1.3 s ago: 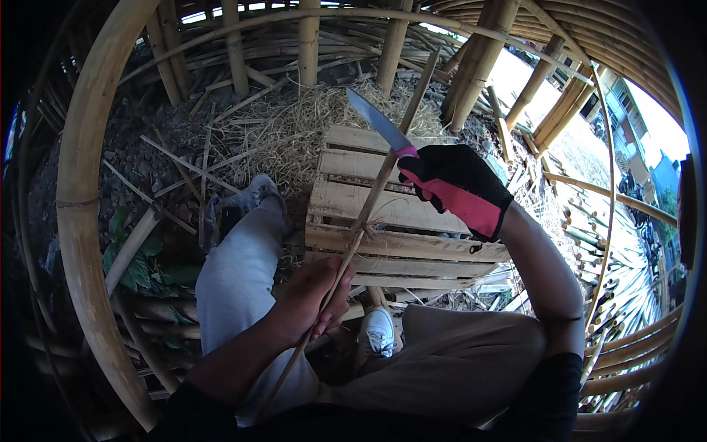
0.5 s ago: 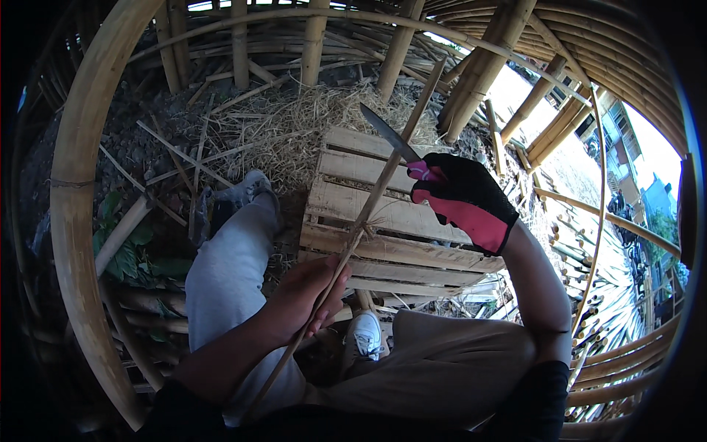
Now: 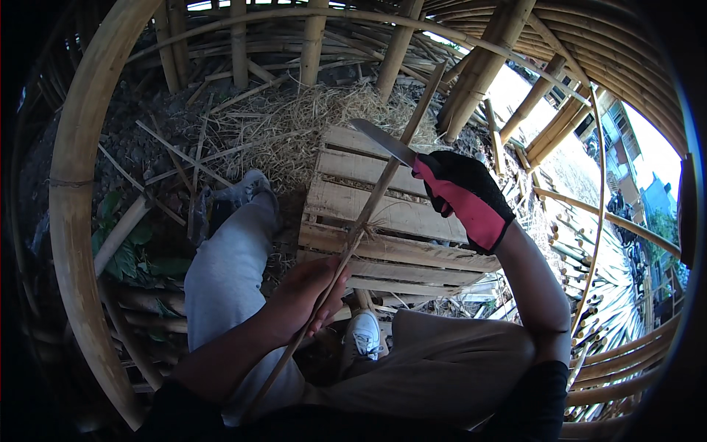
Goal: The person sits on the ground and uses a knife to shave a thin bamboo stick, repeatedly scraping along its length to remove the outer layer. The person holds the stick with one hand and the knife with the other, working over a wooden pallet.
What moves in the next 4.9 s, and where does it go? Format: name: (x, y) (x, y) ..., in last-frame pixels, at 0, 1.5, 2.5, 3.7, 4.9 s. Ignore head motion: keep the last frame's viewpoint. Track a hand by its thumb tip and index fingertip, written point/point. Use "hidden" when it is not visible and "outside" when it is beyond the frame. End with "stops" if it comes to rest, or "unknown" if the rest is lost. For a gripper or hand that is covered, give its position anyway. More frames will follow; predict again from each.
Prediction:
thin bamboo strip: (356, 233) (343, 234) (342, 245) (338, 251) (330, 236)
knife with pink handle: (402, 152) (380, 169) (351, 222) (351, 223) (394, 170)
left hand: (335, 256)/(339, 287) (327, 254)/(334, 282) (320, 260)/(335, 290) (322, 258)/(333, 285) (302, 242)/(312, 283)
right hand: (420, 165)/(419, 185) (384, 208)/(386, 206) (363, 233)/(362, 272) (361, 232)/(378, 230) (372, 200)/(376, 191)

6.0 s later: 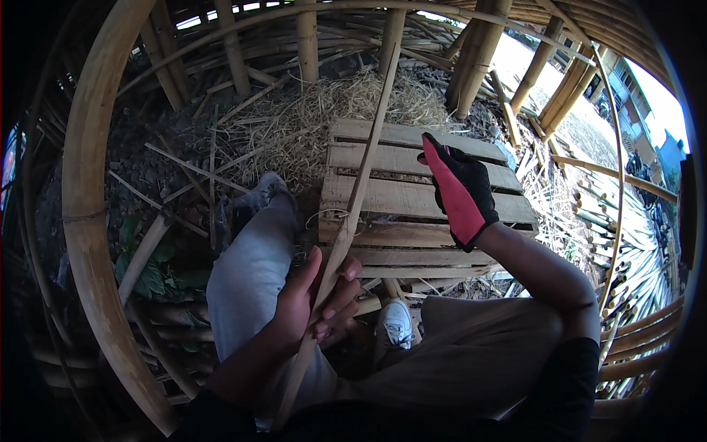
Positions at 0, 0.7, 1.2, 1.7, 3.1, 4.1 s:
knife with pink handle: hidden (367, 249) (362, 235) (354, 212) (360, 209) (400, 129)
left hand: (323, 249)/(347, 277) (332, 258)/(352, 274) (330, 247)/(347, 265) (322, 244)/(339, 264) (327, 248)/(344, 281) (324, 252)/(343, 288)
right hand: (426, 149)/(420, 165) (385, 242)/(400, 228) (383, 221)/(396, 216) (378, 209)/(391, 208) (380, 206)/(393, 233) (395, 179)/(397, 207)

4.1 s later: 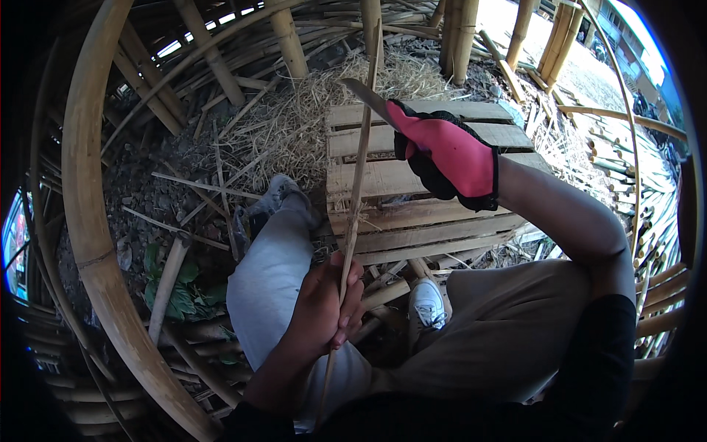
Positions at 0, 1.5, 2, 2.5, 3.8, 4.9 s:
thin bamboo strip: (352, 230) (370, 242) (375, 247) hidden (373, 246) (353, 237)
knife with pink handle: (382, 107) (364, 228) (370, 231) (376, 209) (384, 227) (356, 212)
left hand: (329, 249)/(355, 281) (355, 264)/(371, 289) (361, 269)/(376, 295) unknown
right hand: (388, 160)/(397, 188) (389, 228)/(392, 220) (383, 219)/(414, 253) (380, 189)/(395, 238) (389, 210)/(416, 252) (377, 212)/(381, 172)

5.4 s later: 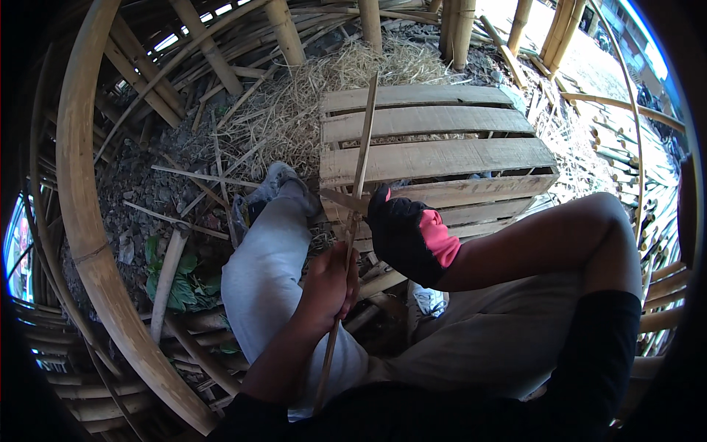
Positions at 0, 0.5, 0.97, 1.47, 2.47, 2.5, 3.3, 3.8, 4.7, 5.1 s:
thin bamboo strip: (352, 230) (334, 223) (340, 226) (351, 229) (339, 221) (339, 222) (339, 220) (343, 230) (350, 236) (346, 237)
knife with pink handle: (358, 206) (364, 171) (358, 193) (357, 204) (396, 155) (392, 161) (414, 183) (372, 144) (350, 227) (349, 231)
left hand: (335, 244)/(356, 264) (325, 239)/(344, 258) (333, 248)/(342, 260) (336, 246)/(359, 267) (325, 252)/(348, 269) (326, 253)/(349, 269) (322, 258)/(347, 282) (328, 257)/(350, 278) (349, 281)/(330, 238) (338, 269)/(328, 236)
right hand: (391, 211)/(384, 191) (365, 207)/(355, 196) (355, 219)/(356, 204) (367, 222)/(376, 203) (404, 161)/(406, 150) (407, 167)/(408, 154) (416, 174)/(426, 165) (386, 164)/(383, 155) (370, 238)/(374, 215) (375, 229)/(369, 211)

